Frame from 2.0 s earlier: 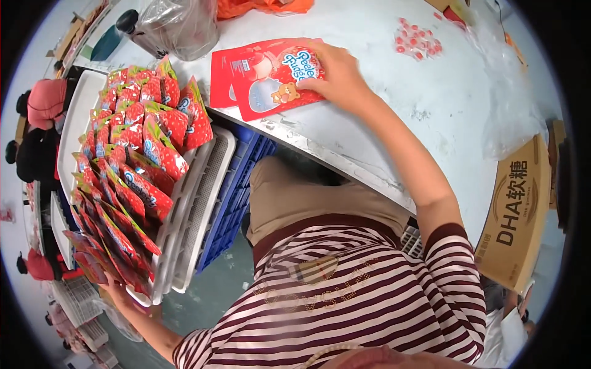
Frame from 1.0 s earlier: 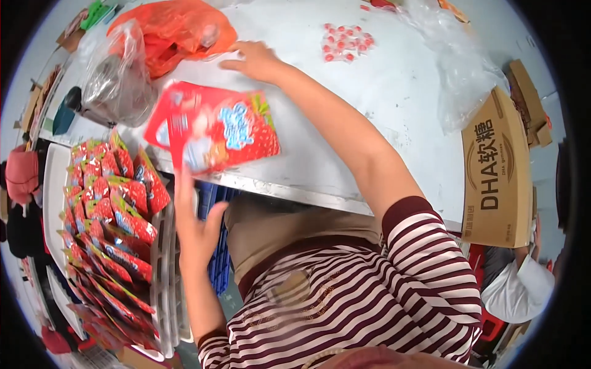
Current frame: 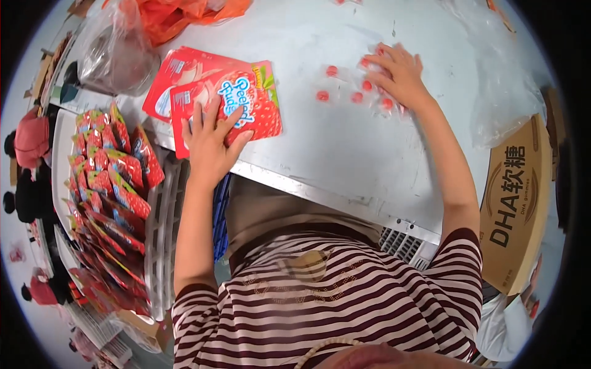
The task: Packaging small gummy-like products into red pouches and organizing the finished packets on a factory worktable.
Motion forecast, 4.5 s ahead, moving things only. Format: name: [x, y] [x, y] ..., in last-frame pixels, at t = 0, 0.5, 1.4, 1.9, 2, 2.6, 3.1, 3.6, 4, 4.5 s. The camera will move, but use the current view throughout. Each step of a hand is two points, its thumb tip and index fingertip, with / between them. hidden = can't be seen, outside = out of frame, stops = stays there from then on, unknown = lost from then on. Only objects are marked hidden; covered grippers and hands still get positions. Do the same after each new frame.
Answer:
red strawberry-print pouch: [227, 109] [223, 114] [207, 145] [194, 148] [203, 152] [230, 145] [233, 135] stops
bunch of wrapped red gummies: [374, 85] [386, 94] [386, 94] [386, 94] [386, 94] [386, 94] [386, 94] [386, 94] [381, 92] [372, 91]
left hand: [246, 135]/[238, 112] [249, 140]/[237, 118] [271, 167]/[244, 157] [221, 179]/[215, 176] [236, 192]/[237, 183] [237, 159]/[236, 155] [255, 130]/[249, 126] [258, 133]/[252, 128] [259, 134]/[252, 133] [261, 135]/[254, 136]
right hand: [368, 72]/[369, 55] [271, 90]/[276, 89] [252, 130]/[267, 138] [260, 136]/[264, 138] [265, 147]/[266, 146] [360, 155]/[376, 133] [402, 149]/[408, 136] [412, 122]/[417, 107] [391, 111]/[398, 92] [376, 105]/[384, 75]

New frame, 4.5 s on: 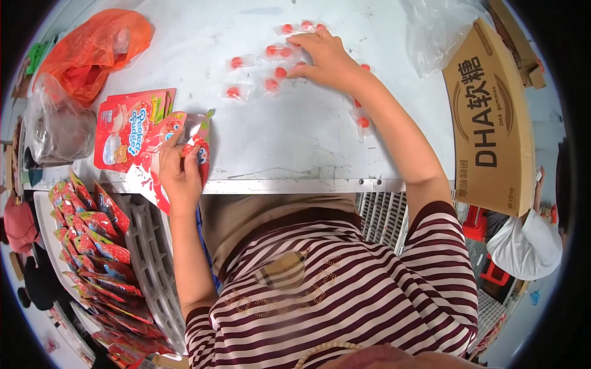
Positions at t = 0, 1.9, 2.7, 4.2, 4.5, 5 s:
red strawberry-print pouch: [171, 159] [168, 158] [168, 159] [170, 153] [186, 135] [206, 123]
bunch of wrapped red gummies: [280, 61] [294, 87] [294, 87] [272, 73] [272, 71] [278, 80]
left hand: [193, 148]/[187, 150] [195, 150]/[189, 152] [196, 154]/[191, 155] [211, 143]/[201, 141] [235, 140]/[230, 135] [258, 133]/[258, 126]
right hand: [295, 73]/[293, 42] [306, 34]/[303, 22] [283, 39]/[278, 37] [316, 68]/[319, 69] [257, 106]/[269, 112] [258, 63]/[260, 83]

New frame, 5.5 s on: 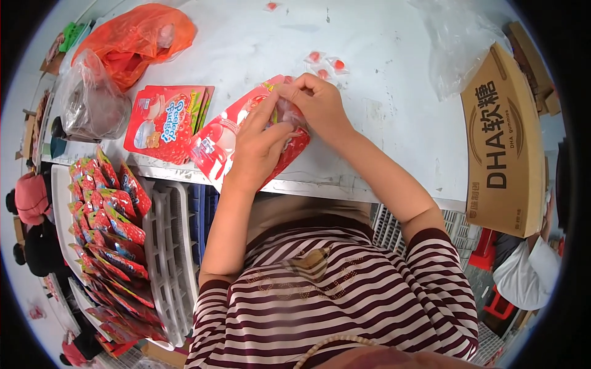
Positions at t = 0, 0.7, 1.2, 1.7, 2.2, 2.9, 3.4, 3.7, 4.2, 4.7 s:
red strawberry-print pouch: [245, 132] [262, 149] [267, 147] [260, 152] [251, 141] [204, 154] [231, 124] [238, 132] [284, 132] [268, 128]
bunch of wrapped red gummies: [323, 66] [323, 66] [323, 66] [323, 66] [323, 66] [287, 98] [276, 103] [291, 79] [286, 46] [289, 79]
left hand: [290, 133]/[290, 126] [278, 131]/[280, 125] [274, 132]/[274, 130] [265, 134]/[262, 132] [251, 135]/[249, 133] [180, 139]/[178, 145] [224, 130]/[225, 124] [231, 140]/[234, 134] [293, 120]/[291, 106] [289, 122]/[287, 112]
right hand: [282, 91]/[287, 98] [271, 97]/[271, 104] [274, 118]/[282, 123] [266, 102]/[266, 104] [251, 150]/[261, 139] [297, 85]/[297, 55] [275, 112]/[276, 103] [289, 77]/[293, 85] outside/[291, 23] [278, 77]/[284, 87]

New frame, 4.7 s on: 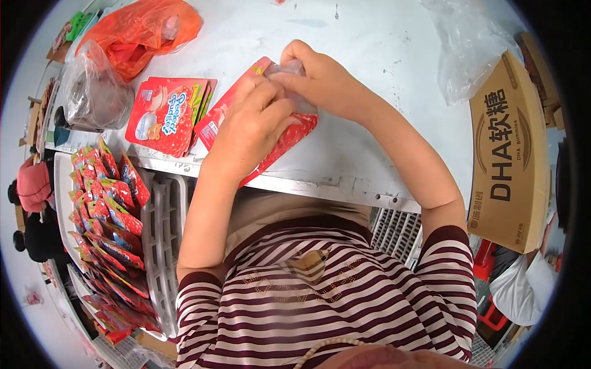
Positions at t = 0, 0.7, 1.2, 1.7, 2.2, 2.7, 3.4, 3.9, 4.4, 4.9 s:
red strawberry-print pouch: [268, 125] [260, 129] [233, 124] [257, 134] [250, 142] [237, 139] [268, 170] [233, 160] [294, 186] [283, 195]
single wrapped red gummy: [282, 116] [282, 116] [269, 100] [253, 81] hidden hidden hidden hidden hidden hidden
left hand: [290, 119]/[287, 109] [275, 102]/[271, 92] [236, 111]/[228, 100] [263, 120]/[261, 108] [258, 126]/[256, 119] [240, 128]/[235, 123] [269, 242]/[240, 150] [194, 168]/[193, 150] [236, 162]/[233, 156] [239, 173]/[235, 161]
right hand: [279, 73]/[286, 84] [265, 59]/[258, 67] [288, 134]/[289, 115] [254, 42]/[252, 53] [246, 104]/[259, 114] [264, 153]/[252, 124] [304, 191]/[278, 183] [317, 206]/[335, 162] [325, 207]/[340, 189] [312, 218]/[329, 202]

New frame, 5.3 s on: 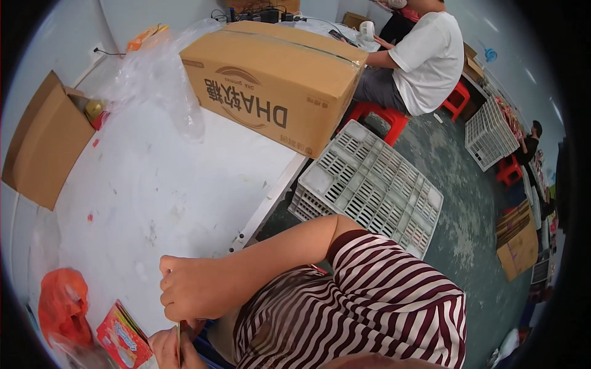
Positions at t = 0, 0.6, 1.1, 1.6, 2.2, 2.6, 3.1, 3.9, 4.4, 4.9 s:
red strawberry-print pouch: [187, 332] [188, 350] [186, 336] [212, 348] hidden hidden hidden outside outside hidden
left hand: [181, 333]/[177, 328] [184, 336]/[179, 333] [189, 344]/[170, 333] outside/[188, 352] unknown
right hand: [194, 325]/[192, 314] [196, 332]/[197, 321] [196, 322]/[196, 315] [203, 336]/[188, 336] [163, 276]/[154, 277] [168, 279]/[155, 280] [180, 285]/[160, 285] [176, 266]/[158, 267] [188, 243]/[167, 250] [135, 313]/[118, 297]

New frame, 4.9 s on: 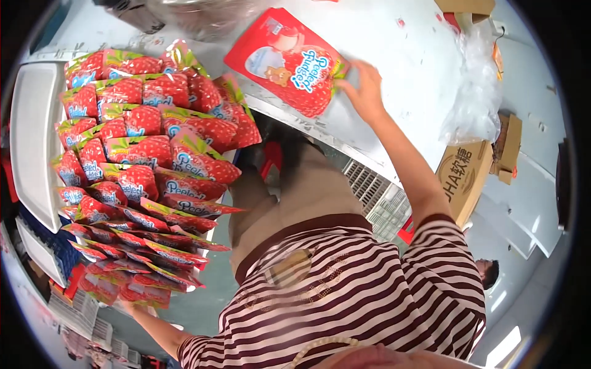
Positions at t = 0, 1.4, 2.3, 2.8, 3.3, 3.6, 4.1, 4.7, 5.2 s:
red strawberry-print pouch: [102, 286] hidden [98, 249] [98, 249] hidden hidden hidden hidden hidden
stack of flat red pouches: [288, 63] [318, 63] [318, 63] hidden hidden hidden hidden hidden hidden
large clear plastic bag: [475, 115] [475, 115] [398, 46] [236, 48] [186, 189] [195, 249] [267, 254] [293, 260] [303, 233]
left hand: [119, 284]/[120, 279] [69, 273]/[51, 274] [457, 200]/[463, 191] [311, 300]/[296, 283] [264, 339]/[248, 335] [286, 360]/[272, 356] [349, 364]/[332, 362] [360, 336]/[354, 329] [339, 303]/[344, 299]
right hand: [334, 83]/[348, 62] [444, 124]/[449, 134] [305, 217]/[296, 225] [279, 259]/[275, 267] [244, 308]/[243, 311] unknown

